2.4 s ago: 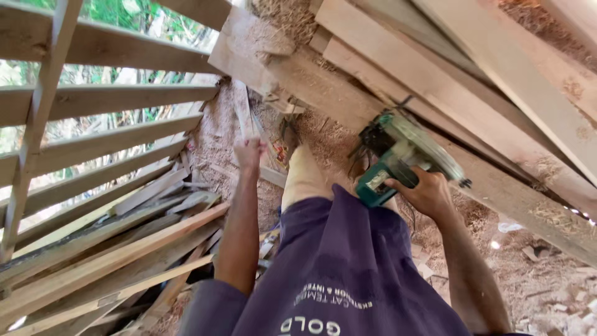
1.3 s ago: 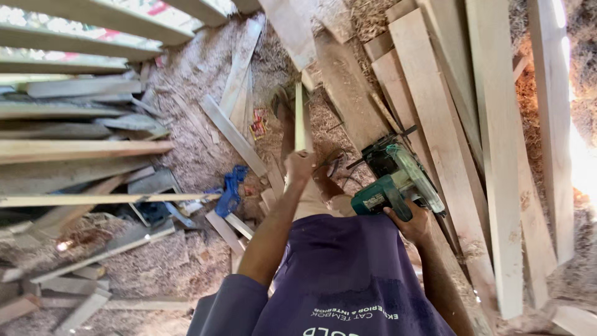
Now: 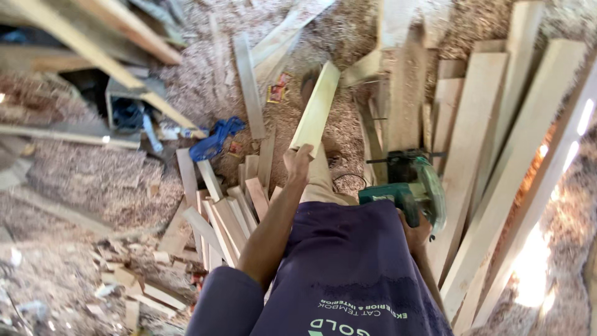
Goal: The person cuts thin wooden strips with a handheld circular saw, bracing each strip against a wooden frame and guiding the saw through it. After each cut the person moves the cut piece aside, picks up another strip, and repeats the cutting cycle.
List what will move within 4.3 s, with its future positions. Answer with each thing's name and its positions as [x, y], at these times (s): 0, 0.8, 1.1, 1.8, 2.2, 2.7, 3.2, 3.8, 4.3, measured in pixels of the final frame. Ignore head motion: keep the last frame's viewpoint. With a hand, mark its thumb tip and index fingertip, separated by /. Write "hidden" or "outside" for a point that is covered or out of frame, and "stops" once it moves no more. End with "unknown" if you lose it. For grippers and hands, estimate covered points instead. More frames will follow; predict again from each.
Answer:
green circular saw: [409, 194] [417, 183] [435, 194] [413, 189] [402, 191] [399, 196] [389, 208] [382, 210] [386, 214]
pale wooden strip: [315, 108] [238, 61] stops
pinkish wooden strip: [258, 199] [258, 199] [252, 193] [266, 213] [281, 175] [344, 86] [354, 80] [366, 82] [363, 92]
left hand: [312, 141]/[310, 142] [276, 208]/[272, 207] [257, 180]/[246, 172] [267, 223]/[260, 210] [277, 186]/[267, 182] [341, 87]/[326, 74] [360, 77]/[350, 79] [379, 85]/[370, 79] [390, 72]/[373, 81]
right hand: [398, 209]/[406, 200] [418, 198]/[415, 208] [448, 204]/[468, 206] [408, 212]/[415, 210] [388, 209]/[397, 205] [380, 216]/[388, 212] [372, 231]/[384, 222] [364, 232]/[373, 224] [365, 229]/[377, 217]

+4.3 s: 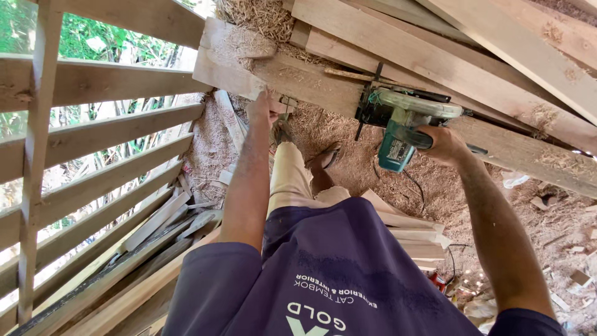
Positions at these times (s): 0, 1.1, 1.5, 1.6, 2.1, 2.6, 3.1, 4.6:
green circular saw: [406, 121] [318, 134] [308, 141] [310, 141] [305, 142] [300, 141] [289, 139] [258, 135]
left hand: [265, 81]/[271, 94] [260, 106]/[274, 126] [277, 136]/[278, 142] [276, 137]/[277, 144] [272, 137]/[274, 143] [267, 138]/[267, 145] [257, 138]/[259, 144] [224, 142]/[223, 149]
right hand: [410, 150]/[405, 132] [317, 174]/[330, 151] [302, 180]/[314, 159] [303, 177]/[312, 158] [298, 177]/[309, 160] [293, 177]/[304, 164] [284, 178]/[293, 163] [253, 177]/[256, 163]

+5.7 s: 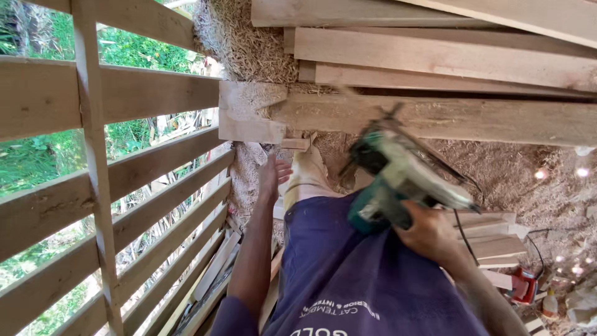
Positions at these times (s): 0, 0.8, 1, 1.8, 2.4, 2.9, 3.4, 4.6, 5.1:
green circular saw: [401, 175] [457, 228] [450, 219] [341, 171] [328, 169] [318, 171] [308, 175] [265, 173] [346, 175]
pinkish wooden strip: [295, 144] [303, 155] [302, 149] [292, 138] stops
left hand: [271, 148]/[285, 158] [302, 158]/[303, 151] [299, 152]/[304, 142] [306, 168]/[311, 170] [299, 170]/[304, 176] [287, 177]/[291, 183] [278, 181]/[281, 187] [242, 173]/[247, 182] [234, 191]/[235, 191]
right hand: [394, 223]/[401, 203] [444, 259]/[453, 251] [440, 253]/[450, 242] [348, 207]/[345, 190] [338, 206]/[338, 190] [330, 210]/[323, 195] [321, 215]/[314, 199] [271, 207]/[268, 195] [358, 216]/[352, 196]

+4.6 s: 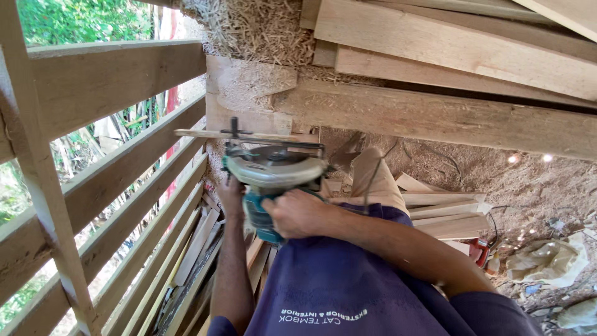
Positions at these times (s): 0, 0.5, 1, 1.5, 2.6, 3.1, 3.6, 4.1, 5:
green circular saw: [272, 182] [370, 193] [503, 228] [508, 219] outside [575, 128] [565, 129] [562, 159] [545, 182]
pinkish wooden strip: [304, 138] [304, 138] [304, 138] [304, 138] [300, 199] [263, 228] [275, 238] [362, 262] [324, 213]
left hand: [235, 170]/[240, 179] [245, 218]/[245, 217] outside outside [303, 220]/[290, 209] [201, 251]/[208, 202] [178, 236]/[206, 202] [334, 197]/[351, 201] [333, 224]/[333, 216]
right hand: [281, 224]/[276, 209] [380, 237]/[376, 217] [492, 257]/[503, 249] [498, 250]/[507, 242] outside [576, 158]/[588, 141] [565, 157]/[580, 144] [562, 186]/[572, 172] [540, 208]/[548, 198]

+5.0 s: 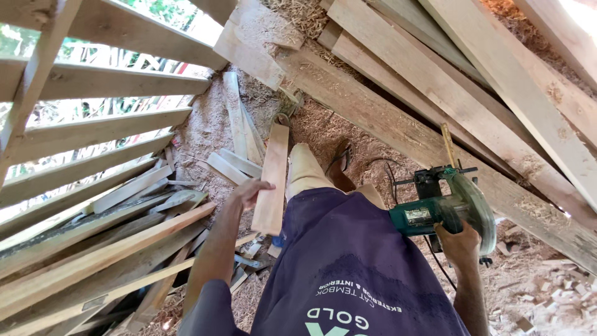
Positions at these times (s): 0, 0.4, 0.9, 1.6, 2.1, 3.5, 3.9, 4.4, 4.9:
green circular saw: [446, 207] [442, 210] [439, 216] [398, 233] [389, 210] [315, 148] [313, 145] [308, 144] [304, 141]
pinkish wooden strip: [271, 179] [283, 121] [284, 108] [286, 103] [287, 105] [281, 98] stops
left hand: [275, 186]/[278, 184] [284, 112]/[282, 113] [286, 96]/[286, 102] [290, 83]/[290, 95] [290, 76]/[289, 89] [280, 137]/[277, 143] [277, 136]/[277, 141] [274, 135]/[274, 142] [272, 133]/[273, 140]
right hand: [437, 225]/[445, 222] [435, 229]/[442, 228] [429, 232]/[439, 232] [381, 243]/[385, 251] [371, 237]/[382, 235] [298, 180]/[312, 167] [298, 179]/[310, 163] [294, 177]/[306, 162] [291, 175]/[304, 162]

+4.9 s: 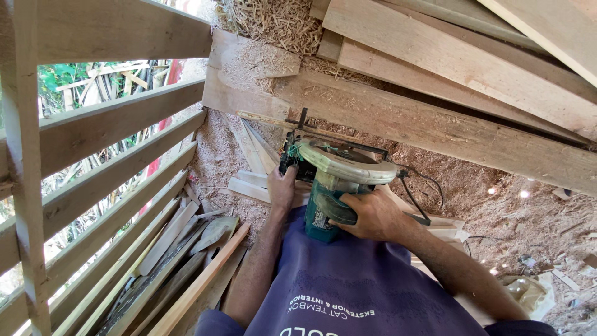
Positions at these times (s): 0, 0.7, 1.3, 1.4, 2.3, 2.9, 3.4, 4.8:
green circular saw: [338, 179] [322, 177] [307, 175] [304, 175] [253, 165] [434, 224] [443, 272] [349, 178]
pinkish wooden strip: [293, 129] [293, 129] [293, 129] [293, 129] [293, 129] [293, 129] [304, 150] [291, 131]
left hand: [294, 166]/[296, 172] [278, 170]/[282, 175] [263, 169]/[265, 175] [261, 169]/[264, 175] [212, 156]/[216, 166] [278, 141]/[281, 152] [296, 146]/[291, 143] [302, 168]/[303, 172]
right hand: [334, 224]/[343, 202] [323, 225]/[328, 205] [306, 229]/[309, 204] [303, 228]/[307, 205] [259, 211]/[254, 195] [408, 255]/[418, 241] [432, 294]/[433, 291] [356, 221]/[354, 203]

